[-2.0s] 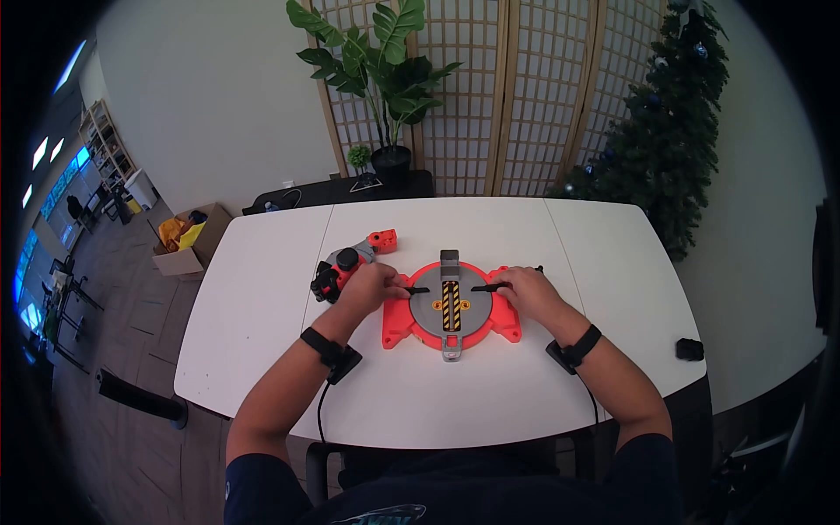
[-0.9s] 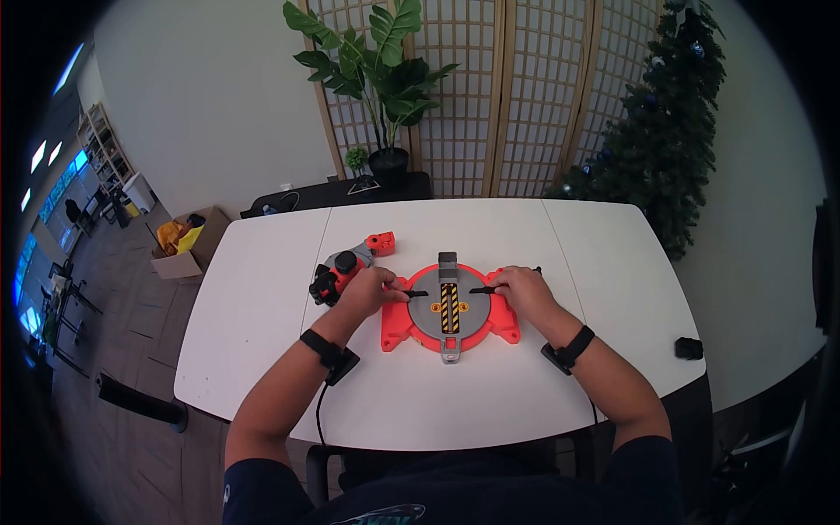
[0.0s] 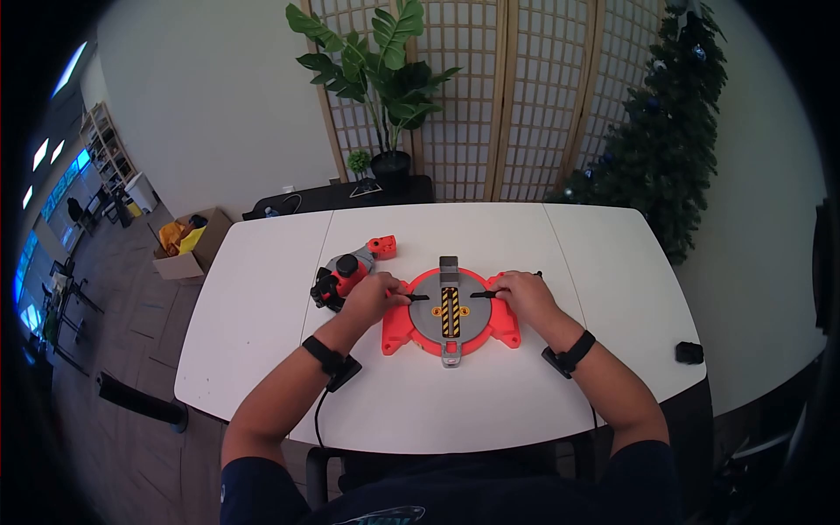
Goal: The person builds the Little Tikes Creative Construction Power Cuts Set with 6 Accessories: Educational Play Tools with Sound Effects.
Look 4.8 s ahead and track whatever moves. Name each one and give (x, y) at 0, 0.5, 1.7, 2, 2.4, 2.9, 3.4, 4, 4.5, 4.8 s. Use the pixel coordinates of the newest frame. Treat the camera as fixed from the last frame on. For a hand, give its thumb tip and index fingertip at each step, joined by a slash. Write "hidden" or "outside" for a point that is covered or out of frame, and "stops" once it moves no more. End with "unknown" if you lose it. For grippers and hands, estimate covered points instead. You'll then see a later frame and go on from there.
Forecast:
orange and black toy saw head: (348, 272) (348, 272) (352, 276) (354, 275) (356, 272) (392, 274) (436, 288) (452, 258) (467, 242) (461, 244)
left hand: (406, 300)/(402, 295) (418, 328)/(413, 286) (336, 286)/(320, 293) (332, 270)/(329, 290) (328, 257)/(328, 281) (355, 252)/(354, 276) (424, 272)/(412, 286) (409, 269)/(393, 228) (436, 307)/(428, 284) (437, 302)/(432, 299)
right hand: (500, 291)/(495, 287) (485, 317)/(490, 288) (537, 307)/(539, 270) (538, 311)/(538, 276) (534, 315)/(532, 281) (508, 314)/(502, 278) (454, 306)/(452, 260) (479, 265)/(485, 236) (497, 245)/(493, 237) (494, 254)/(490, 231)

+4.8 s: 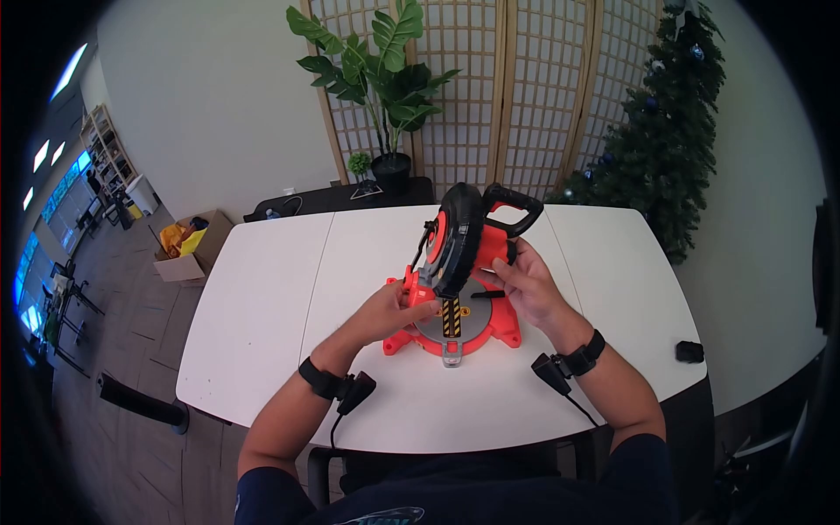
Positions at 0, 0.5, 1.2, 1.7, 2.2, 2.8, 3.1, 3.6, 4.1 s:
orange and black toy saw head: (462, 244) (452, 264) (446, 276) (442, 277) (442, 280) (448, 275) (452, 271) (460, 242) (458, 239)
left hand: (439, 302)/(433, 299) (419, 290)/(414, 280) (406, 286)/(399, 271) (406, 280)/(401, 275) (411, 284)/(408, 280) (416, 286)/(413, 277) (427, 286)/(419, 265) (432, 267)/(424, 240) (442, 257)/(439, 240)
right hand: (495, 254)/(491, 232) (486, 281)/(481, 248) (502, 267)/(503, 272) (480, 294)/(499, 279) (473, 298)/(504, 284) (479, 287)/(508, 275) (488, 265)/(510, 259) (484, 225)/(506, 220) (464, 218)/(490, 213)

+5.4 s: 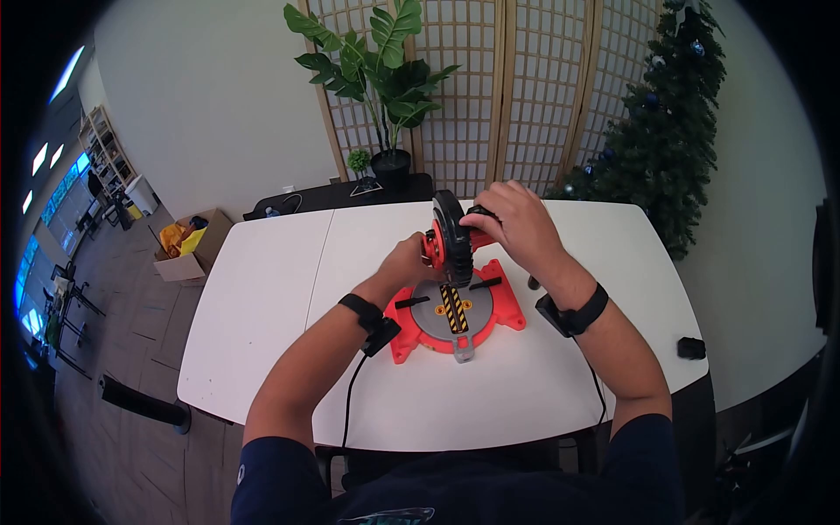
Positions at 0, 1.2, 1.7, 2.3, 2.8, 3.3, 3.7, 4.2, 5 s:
orange and black toy saw head: (454, 240) (454, 246) (456, 253) (456, 256) (458, 263) (461, 278) (463, 286) (465, 287) (461, 260)
left hand: (444, 278)/(434, 245) (440, 271)/(441, 239) (441, 274)/(441, 243) (441, 274)/(440, 244) (437, 274)/(437, 245) (436, 278)/(439, 243) (432, 299)/(410, 253) (428, 342)/(411, 287) (421, 345)/(411, 285)
right hand: (465, 219)/(486, 208) (465, 227)/(494, 222) (467, 240)/(496, 237) (468, 246)/(497, 243) (464, 297)/(496, 263) (472, 326)/(504, 288) (478, 348)/(503, 308) (479, 348)/(502, 313) (503, 265)/(507, 243)

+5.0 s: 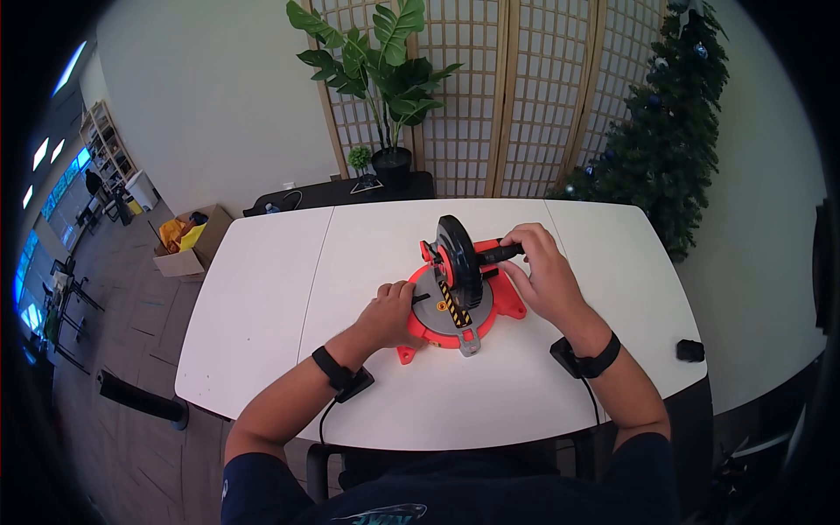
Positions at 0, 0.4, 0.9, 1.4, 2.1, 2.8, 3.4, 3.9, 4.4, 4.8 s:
orange toy saw base with gray turntable: (454, 306) (455, 305) (454, 304) (454, 303) (451, 299) (446, 288) stops
orange and black toy saw head: (461, 259) (460, 254) (460, 258) (460, 258) (456, 252) (451, 244) stops
small black screw knob: (538, 276) (538, 276) (538, 276) (538, 276) (538, 276) (538, 276) (538, 276) (537, 278) (512, 310) (487, 333)
left hand: (420, 343)/(410, 283) (417, 345)/(411, 283) (419, 349)/(406, 283) (420, 349)/(407, 284) (406, 336)/(403, 274) (400, 321)/(403, 259) (408, 321)/(407, 260) (408, 322)/(407, 260) (402, 323)/(406, 261) (402, 323)/(407, 262)
right hand: (503, 264)/(508, 242) (499, 252)/(530, 219) (507, 315)/(513, 266) (504, 316)/(488, 262) (500, 317)/(474, 268) (490, 307)/(474, 257) (529, 273)/(531, 256) (533, 282)/(534, 267) (509, 315)/(511, 293) (481, 338)/(483, 319)

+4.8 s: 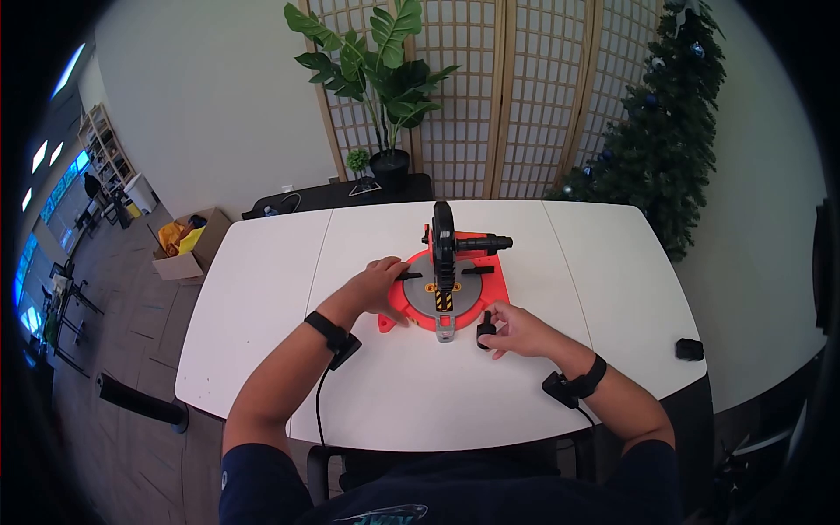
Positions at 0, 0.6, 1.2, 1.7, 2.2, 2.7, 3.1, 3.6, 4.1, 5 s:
orange and black toy saw head: (449, 244) (449, 244) (449, 244) (449, 238) (446, 231) (444, 228) (445, 224) stops
small black screw knob: (486, 333) (454, 359) (453, 354) (458, 349) (459, 346) (455, 345) (457, 342) (461, 340) stops
right hand: (479, 339)/(482, 320) (453, 350)/(452, 351) (446, 348)/(445, 348) (453, 341)/(452, 343) (455, 336)/(453, 338) (454, 335)/(451, 337) (450, 340)/(451, 343) (458, 332)/(454, 336) (464, 322)/(455, 333) (463, 323)/(456, 328)

